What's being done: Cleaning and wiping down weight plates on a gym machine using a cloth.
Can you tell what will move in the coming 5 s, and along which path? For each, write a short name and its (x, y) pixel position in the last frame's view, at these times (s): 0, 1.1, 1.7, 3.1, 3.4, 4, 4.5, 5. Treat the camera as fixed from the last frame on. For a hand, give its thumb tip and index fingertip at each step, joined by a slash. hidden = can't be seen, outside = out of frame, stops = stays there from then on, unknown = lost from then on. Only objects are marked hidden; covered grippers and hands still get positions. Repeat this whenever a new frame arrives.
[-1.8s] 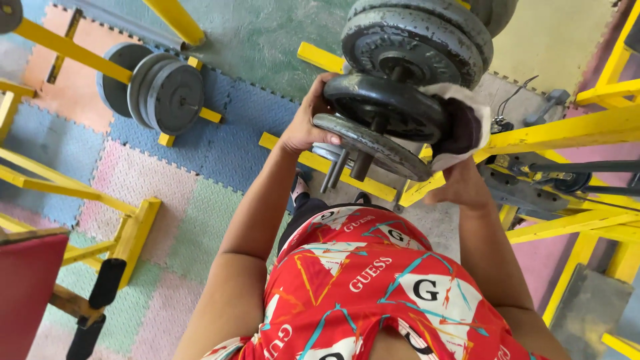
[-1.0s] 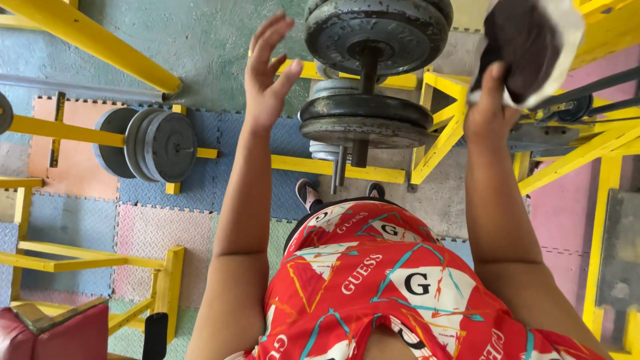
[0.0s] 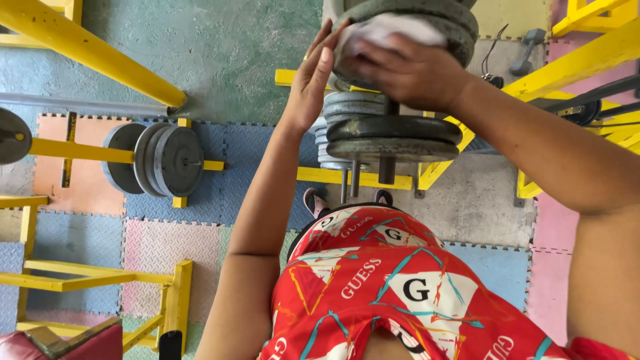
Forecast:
white and dark purple cloth: (385, 38) (402, 95) (343, 91) hidden (351, 64) (465, 67) (483, 57) (494, 71)
chipped grey weight plate: (400, 50) (400, 50) (400, 50) (400, 50) (400, 50) (399, 52) (404, 59) (405, 67)
left hand: (329, 52)/(344, 26) (346, 62)/(343, 29) (340, 58)/(338, 30) (287, 27)/(320, 32) (304, 47)/(327, 39) (357, 69)/(333, 48) (356, 74)/(337, 61) (373, 78)/(347, 53)
right hand: (381, 79)/(359, 66) (398, 108)/(391, 97) (345, 97)/(333, 80) (347, 114)/(356, 101) (378, 82)/(365, 77) (455, 71)/(473, 48) (446, 66)/(494, 42) (468, 80)/(496, 53)

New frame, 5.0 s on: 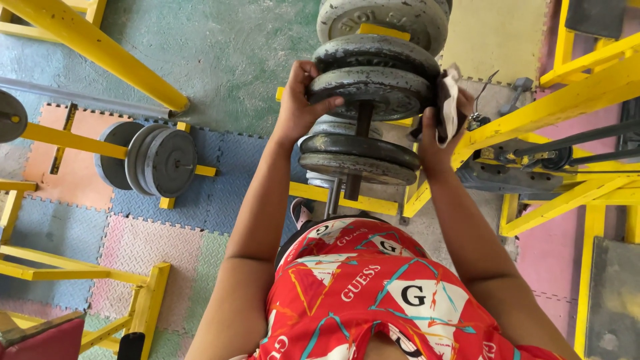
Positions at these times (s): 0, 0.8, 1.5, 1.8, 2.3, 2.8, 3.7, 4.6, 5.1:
white and dark purple cloth: (447, 105) (437, 112) (421, 89) (421, 104) (340, 83) (324, 81) (324, 99) (332, 113) (397, 124)
chipped grey weight plate: (370, 93) (369, 108) (371, 101) (368, 109) (367, 105) (343, 102) (350, 97) (364, 112) (361, 111)
left hand: (340, 99)/(317, 75) (346, 109)/(338, 89) (346, 109)/(331, 92) (341, 106)/(326, 91) (342, 117)/(337, 75) (328, 105)/(326, 50) (310, 110)/(325, 107) (322, 113)/(335, 118) (368, 128)/(382, 127)
right hand: (426, 111)/(449, 90) (419, 114)/(411, 95) (399, 116)/(399, 79) (432, 109)/(402, 101) (334, 101)/(341, 75) (344, 82)/(341, 64) (378, 101)/(390, 88) (411, 105)/(404, 104) (406, 113)/(402, 108)

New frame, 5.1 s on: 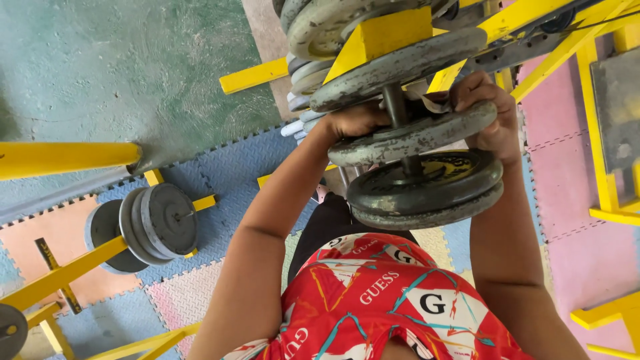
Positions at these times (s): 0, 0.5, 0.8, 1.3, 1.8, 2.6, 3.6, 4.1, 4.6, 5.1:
white and dark purple cloth: (425, 100) (353, 139) (504, 135) (498, 90) (394, 91) (577, 113) (500, 104) (381, 193) (488, 98) (543, 118)
chipped grey weight plate: (412, 135) (417, 132) (446, 140) (432, 134) (429, 132) (413, 135) (407, 128) (411, 125) (399, 125) (416, 135)
left hand: (395, 121)/(405, 108) (345, 158)/(363, 133) (498, 147)/(522, 99) (419, 175)/(391, 130) (406, 167)/(383, 138) (395, 168)/(379, 139) (343, 171)/(350, 142) (358, 167)/(361, 137) (356, 172)/(358, 136) (350, 205)/(343, 127)
right hand: (488, 128)/(461, 109) (488, 125)/(468, 105) (538, 163)/(508, 78) (510, 106)/(481, 94) (421, 83)/(390, 85) (557, 165)/(526, 132) (501, 129)/(485, 79) (404, 176)/(360, 192) (472, 130)/(461, 82) (558, 139)/(498, 88)

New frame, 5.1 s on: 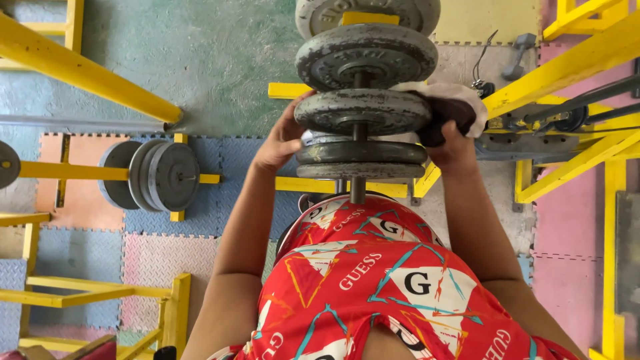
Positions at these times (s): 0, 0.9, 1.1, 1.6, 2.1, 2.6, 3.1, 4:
white and dark purple cloth: (450, 110) (434, 140) (432, 140) (352, 60) (424, 84) (417, 80) (340, 96) (360, 23)
chipped grey weight plate: (362, 111) (360, 132) (359, 131) (359, 136) stops
chipped grey weight plate: (366, 60) (366, 60) (366, 60) (366, 60) (369, 55) (370, 53) (370, 52) (330, 43)
left hand: (289, 146)/(315, 97) (325, 182)/(304, 123) (317, 183)/(301, 120) (298, 44)/(308, 21) (352, 37)/(349, 20) (351, 31)/(350, 18) (352, 33)/(352, 19) (312, 59)/(287, 4)
right hand: (452, 124)/(425, 82) (398, 190)/(424, 126) (410, 191)/(421, 119) (361, 105)/(334, 84) (410, 101)/(399, 84) (391, 97)/(382, 78) (342, 119)/(326, 96) (344, 78)/(327, 61)

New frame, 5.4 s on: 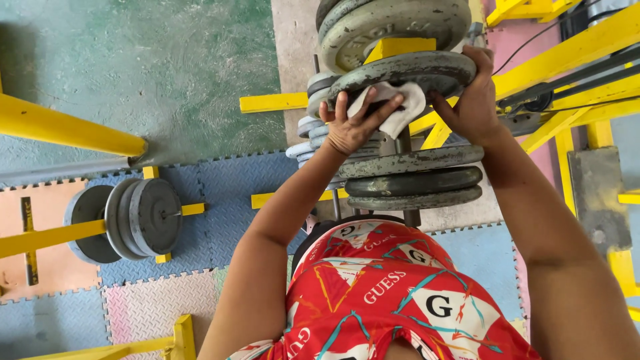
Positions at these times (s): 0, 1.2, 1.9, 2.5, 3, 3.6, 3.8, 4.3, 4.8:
white and dark purple cloth: (392, 106) (361, 119) (358, 110) (502, 43) (478, 73) (504, 100) (447, 105) (470, 92) (376, 90)
chipped grey weight plate: (402, 80) (403, 82) (405, 79) (441, 78) (410, 86) (428, 122) (419, 122) (422, 119) (416, 118)
left hand: (381, 106)/(399, 95) (356, 123)/(386, 114) (351, 111)/(358, 89) (480, 71)/(480, 11) (370, 98)/(360, 75) (385, 130)/(374, 108) (393, 128)/(384, 106) (394, 130)/(374, 117) (392, 130)/(371, 116)
right hand: (434, 94)/(471, 52) (435, 92)/(468, 63) (434, 94)/(468, 63) (478, 64)/(503, 27) (469, 90)/(483, 65) (494, 122)/(480, 95) (456, 127)/(439, 92) (481, 108)/(465, 78) (392, 113)/(376, 121)

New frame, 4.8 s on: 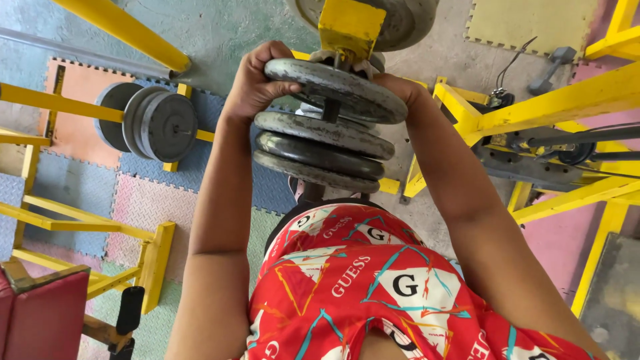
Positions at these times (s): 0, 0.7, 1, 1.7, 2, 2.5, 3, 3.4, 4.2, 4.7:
white and dark purple cloth: (348, 62) (299, 40) (235, 82) (285, 74) (323, 82) (336, 79) (326, 47) (319, 63) (413, 93) (416, 106)
chipped grey weight plate: (335, 90) (334, 89) (297, 86) (269, 79) (256, 70) (282, 80) (297, 80) (293, 91) (338, 93) (333, 96)
left hand: (300, 91)/(288, 71) (301, 94)/(290, 42) (246, 107)/(249, 14) (285, 81)/(298, 70) (313, 111)/(331, 99) (306, 106)/(331, 93) (303, 69)/(335, 63) (277, 93)/(282, 14) (282, 91)/(296, 75) (274, 98)/(290, 80)
right hand: (356, 92)/(342, 95) (327, 69)/(306, 43) (257, 108)/(233, 74) (305, 82)/(320, 45) (291, 78)/(304, 53) (316, 89)/(327, 75) (331, 95)/(364, 18) (316, 94)/(336, 42) (414, 94)/(388, 79) (410, 90)/(395, 73)

